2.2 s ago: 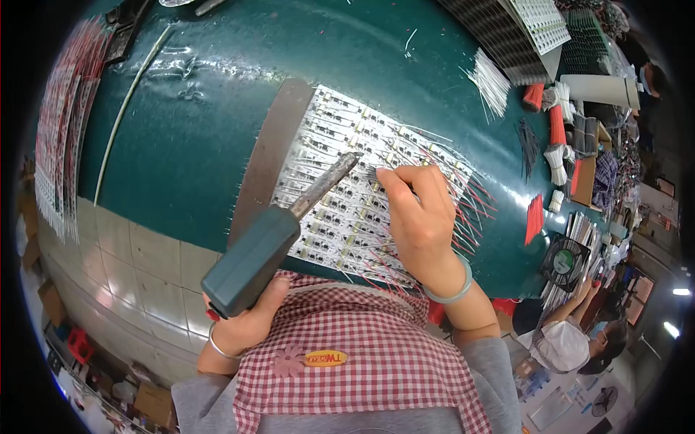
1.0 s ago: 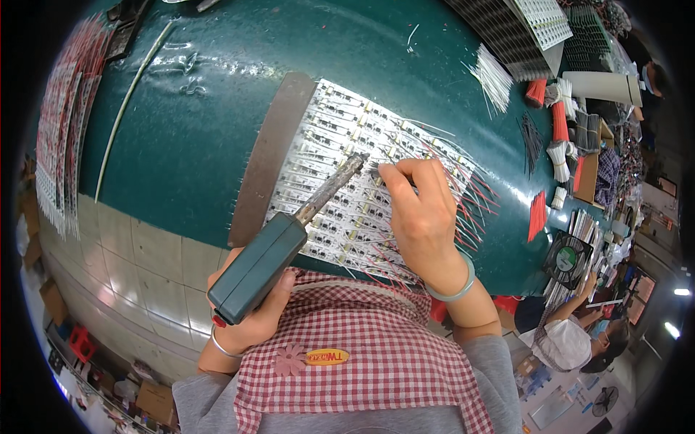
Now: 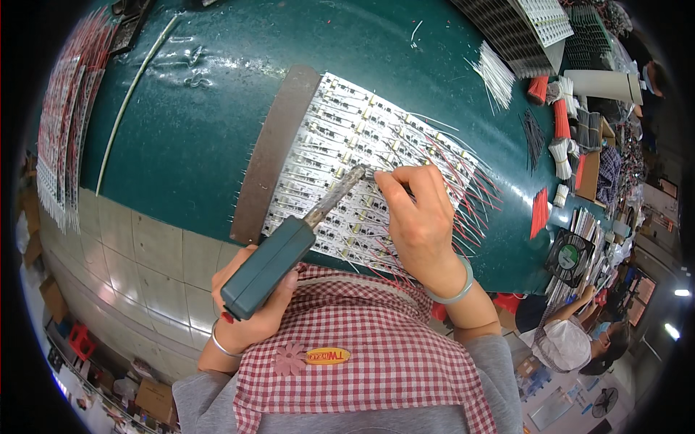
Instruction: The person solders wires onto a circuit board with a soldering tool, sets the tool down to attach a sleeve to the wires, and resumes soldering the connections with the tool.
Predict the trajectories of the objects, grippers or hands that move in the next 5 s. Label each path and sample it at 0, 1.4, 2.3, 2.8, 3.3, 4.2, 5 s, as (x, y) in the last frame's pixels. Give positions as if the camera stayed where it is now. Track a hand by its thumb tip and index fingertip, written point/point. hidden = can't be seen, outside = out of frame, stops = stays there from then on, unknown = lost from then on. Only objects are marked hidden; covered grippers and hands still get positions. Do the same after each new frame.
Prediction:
dark green soldering gun: (285, 245) (279, 264) (283, 264) (271, 274) (280, 275) (270, 279) (278, 284)
bunch of short black wires: (371, 175) (367, 185) (361, 199) (363, 201) (356, 211) (359, 220) (353, 221)
left hand: (290, 280)/(282, 263) (287, 295)/(279, 277) (286, 295)/(278, 279) (279, 304)/(270, 282) (282, 305)/(274, 286) (277, 310)/(268, 291) (281, 311)/(273, 296)
right hand: (393, 199)/(384, 173) (389, 209)/(378, 183) (382, 221)/(373, 196) (385, 220)/(375, 197) (380, 231)/(368, 212) (379, 231)/(371, 215) (373, 232)/(362, 223)

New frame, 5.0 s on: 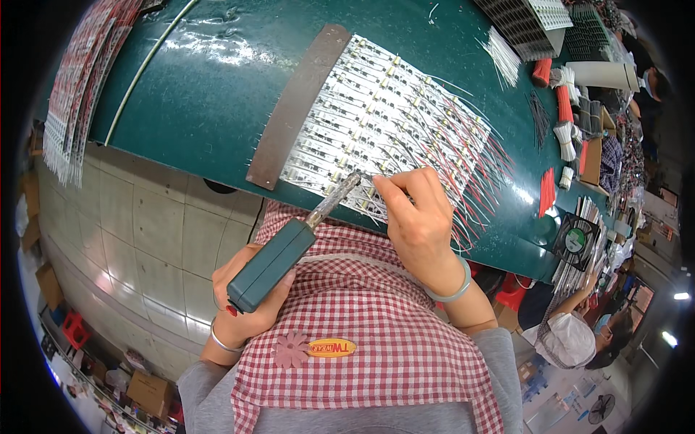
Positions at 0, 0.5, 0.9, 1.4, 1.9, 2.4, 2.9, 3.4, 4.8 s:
dark green soldering gun: (288, 245) (275, 252) (280, 256) (279, 259) (271, 260) (281, 254) (280, 253) (274, 256) (155, 65)
bunch of short black wires: (370, 179) (372, 184) (364, 192) (364, 190) (365, 194) (362, 189) stops
left hand: (288, 276)/(281, 258) (281, 285)/(271, 265) (283, 287)/(276, 269) (284, 289)/(275, 272) (277, 294)/(269, 274) (284, 287)/(276, 267) (286, 283)/(276, 264) (280, 288)/(272, 270) (198, 99)/(179, 55)
right hand: (389, 193)/(380, 179) (392, 197)/(385, 180) (383, 203)/(374, 195) (385, 209)/(375, 194) (386, 211)/(377, 196) (384, 208)/(374, 191) stops

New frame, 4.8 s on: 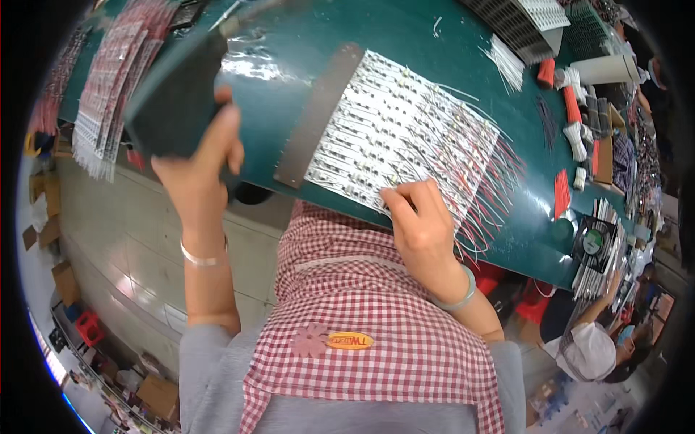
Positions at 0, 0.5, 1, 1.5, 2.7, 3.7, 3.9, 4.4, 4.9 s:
dark green soldering gun: (190, 81) (301, 252) (297, 257) (291, 264) (298, 260) (275, 241) (268, 234) (252, 210) (259, 195)
bunch of short black wires: (379, 194) (378, 195) (378, 194) (380, 201) (373, 200) (415, 148) (426, 156) hidden hidden
left hand: (229, 112)/(210, 74) (309, 283)/(300, 266) (305, 285)/(298, 267) (301, 294)/(292, 274) (302, 288)/(297, 276) (290, 270)/(279, 245) (282, 266)/(270, 241) (272, 237)/(257, 211) (280, 227)/(267, 202)
right hand: (399, 213)/(391, 193) (397, 210)/(388, 195) (396, 210)/(387, 193) (395, 214)/(388, 201) (387, 217)/(381, 203) (423, 161)/(422, 149) (436, 169)/(434, 160) (556, 149)/(559, 143) (553, 191)/(558, 183)

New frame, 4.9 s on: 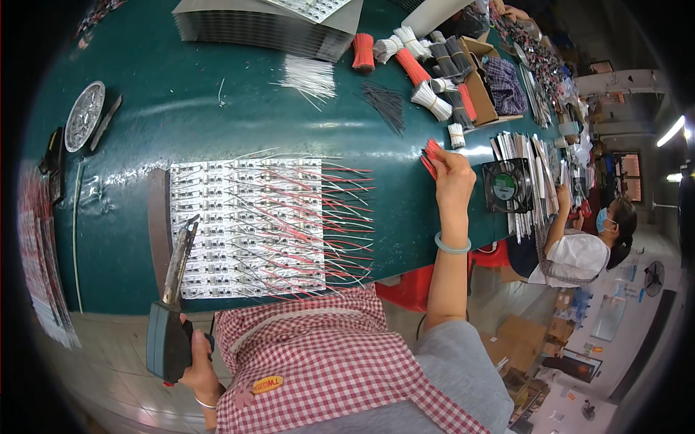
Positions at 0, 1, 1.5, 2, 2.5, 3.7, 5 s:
dark green soldering gun: (168, 312) (171, 310) (172, 308) (172, 304) (172, 281) (197, 247) (190, 252)
bunch of short red wires: hidden (444, 153) (433, 147) (393, 142) (334, 137) (237, 177) (235, 178)
left hand: (195, 329)/(177, 314) (196, 328)/(176, 311) (195, 325)/(174, 310) (193, 325)/(173, 308) (197, 312)/(175, 288) (204, 279)/(194, 268) (198, 286)/(187, 269)
right hand: (436, 160)/(439, 150) (453, 158)/(451, 149) (440, 157)/(435, 149) (413, 160)/(408, 154) (358, 148)/(343, 135) (255, 190)/(242, 170) (253, 188)/(242, 171)

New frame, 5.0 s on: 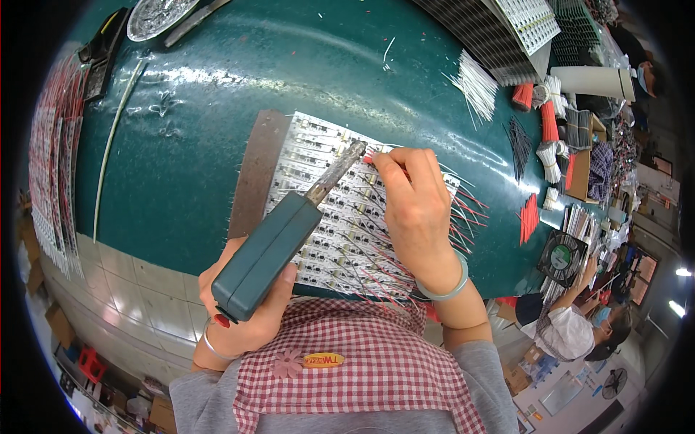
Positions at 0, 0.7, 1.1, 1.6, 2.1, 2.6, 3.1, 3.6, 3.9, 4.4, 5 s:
dark green soldering gun: (286, 226) (301, 221) (279, 221) (273, 232) (291, 233) (285, 235) (276, 247) (287, 249) (277, 253) (273, 260) (281, 260)
bunch of short red wires: (369, 158) (370, 158) (368, 159) (367, 174) (363, 173) (363, 173) (364, 187) (360, 188) (360, 187) (355, 199) (355, 200)
left hand: (285, 269)/(277, 246) (294, 262)/(284, 240) (286, 263)/(277, 242) (279, 272)/(269, 249) (285, 274)/(277, 252) (286, 277)/(280, 259) (279, 285)/(272, 262) (284, 287)/(276, 270) (283, 291)/(274, 273) (279, 298)/(269, 276) (281, 297)/(270, 281)
right hand: (384, 178)/(384, 157) (387, 181)/(381, 155) (385, 179)/(381, 156) (385, 196)/(381, 170) (380, 197)/(376, 172) (380, 198)/(376, 172) (380, 208)/(376, 185) (376, 209)/(372, 185) (375, 208)/(372, 185) (372, 224)/(367, 199) (371, 222)/(367, 199)

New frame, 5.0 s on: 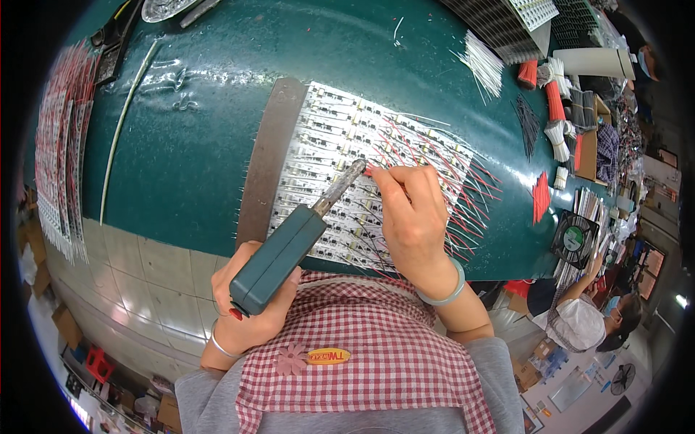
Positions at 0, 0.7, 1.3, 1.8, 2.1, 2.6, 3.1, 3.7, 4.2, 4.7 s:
dark green soldering gun: (294, 234) (282, 249) (287, 249) (278, 258) (285, 260) (281, 262) (279, 267) (286, 268) (274, 274) (282, 274)
bunch of short red wires: (369, 171) (366, 183) (365, 183) (362, 196) (360, 195) (362, 193) (357, 206) (357, 205) (354, 220) (353, 217)
left hand: (293, 273)/(282, 257) (287, 284)/(278, 263) (288, 286)/(282, 270) (283, 293)/(275, 270) (286, 295)/(278, 275) (286, 298)/(278, 278) (283, 302)/(274, 283) (287, 302)/(279, 287) (281, 307)/(272, 289) (283, 308)/(276, 293)
right hand: (386, 195)/(381, 169) (383, 207)/(378, 181) (381, 206)/(375, 179) (380, 216)/(374, 193) (379, 215)/(370, 195) (379, 216)/(372, 192) (376, 226)/(369, 206) (374, 227)/(368, 206) (372, 235)/(365, 219) (372, 235)/(363, 218)

